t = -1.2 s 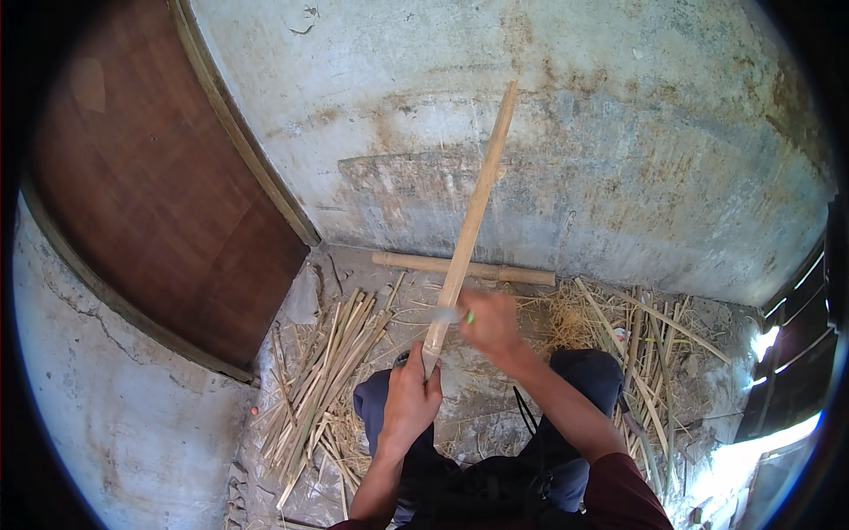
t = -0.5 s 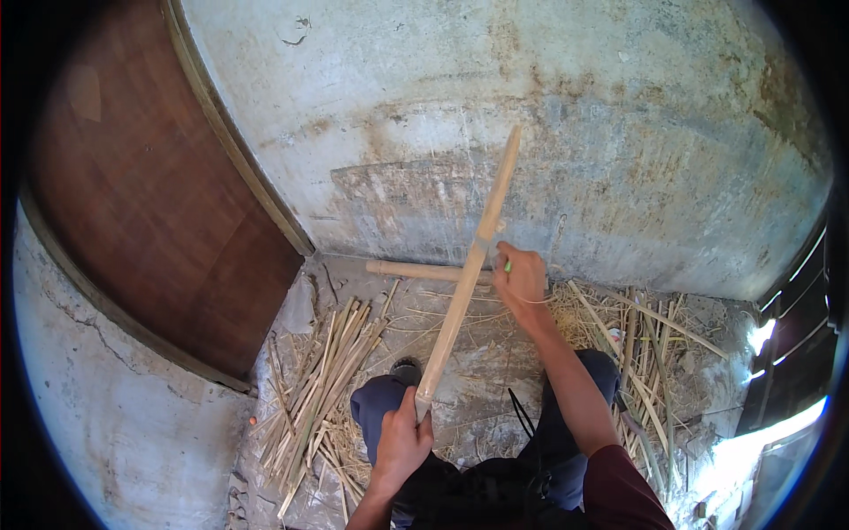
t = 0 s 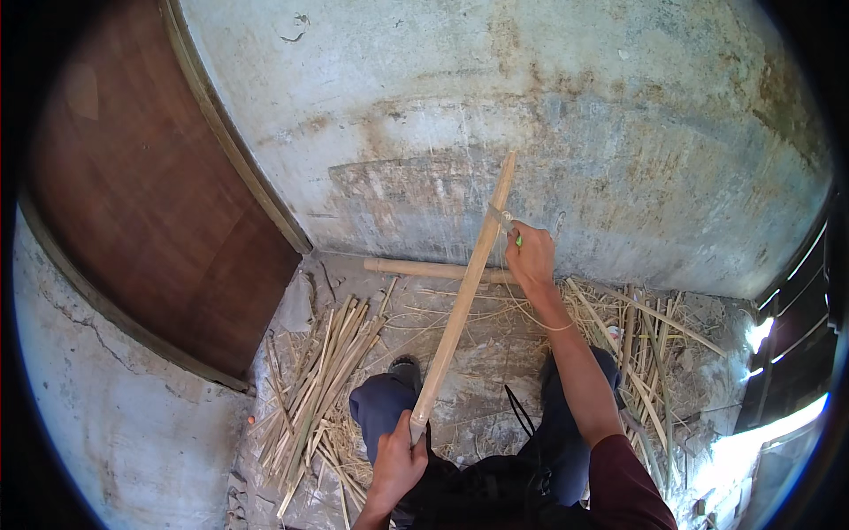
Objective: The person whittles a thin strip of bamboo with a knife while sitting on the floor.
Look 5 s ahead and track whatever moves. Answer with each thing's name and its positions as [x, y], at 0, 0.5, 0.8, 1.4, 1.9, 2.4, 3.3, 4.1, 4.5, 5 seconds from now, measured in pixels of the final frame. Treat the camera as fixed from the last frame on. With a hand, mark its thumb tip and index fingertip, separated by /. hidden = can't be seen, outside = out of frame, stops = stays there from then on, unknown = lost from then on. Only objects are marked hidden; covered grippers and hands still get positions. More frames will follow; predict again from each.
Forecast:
long flat bamboo strip: [466, 294] [463, 324] [464, 314] [463, 292] [465, 291] [466, 298] [476, 311] [455, 313] [445, 301] [432, 275]
green-handled knife: [509, 228] [526, 218] [531, 225] [473, 292] [474, 289] [489, 270] [513, 245] [539, 248] [548, 237] [459, 308]
left hand: [422, 437]/[414, 416] [420, 449]/[412, 437] [416, 440]/[406, 430] [426, 424]/[418, 425] [425, 428]/[422, 423] [417, 438]/[422, 430] [419, 447]/[424, 442] [412, 439]/[413, 436] [407, 427]/[402, 437] [418, 399]/[413, 402]
right hand: [512, 231]/[510, 223] [528, 222]/[528, 222] [525, 224]/[522, 226] [478, 293]/[478, 293] [476, 291]/[473, 285] [489, 273]/[486, 265] [509, 247]/[505, 241] [538, 259]/[545, 249] [535, 247]/[552, 233] [461, 325]/[467, 311]

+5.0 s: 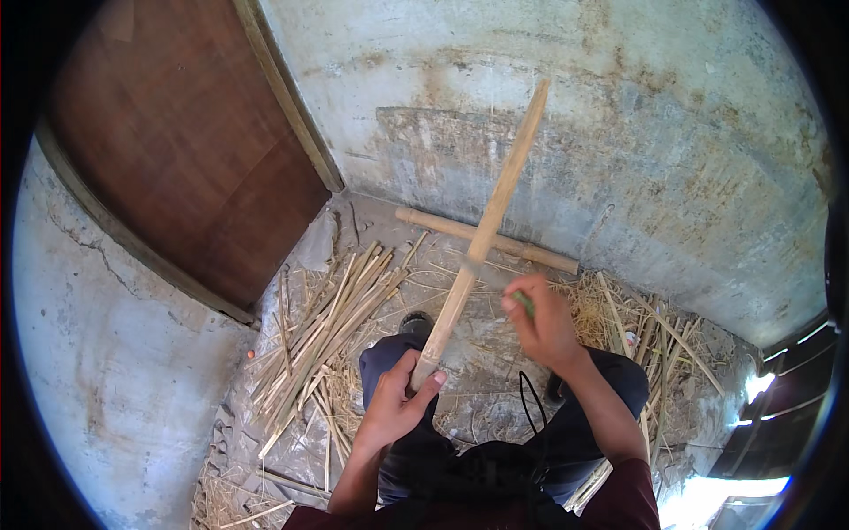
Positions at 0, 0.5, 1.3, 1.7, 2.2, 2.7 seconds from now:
long flat bamboo strip: [482, 241] [482, 249] [483, 252] [482, 250] [467, 252] [474, 249]
green-handled knife: [505, 285] [455, 352] [450, 357] [458, 338] [468, 326] [444, 362]
left hand: [439, 374]/[432, 375] [443, 369]/[444, 381] [450, 371]/[458, 365] [448, 377]/[450, 378] [451, 386]/[427, 395] [455, 378]/[448, 376]
right hand: [505, 303]/[513, 289] [465, 367]/[469, 353] [460, 372]/[463, 363] [482, 337]/[488, 338] [476, 339]/[484, 330] [456, 377]/[458, 367]

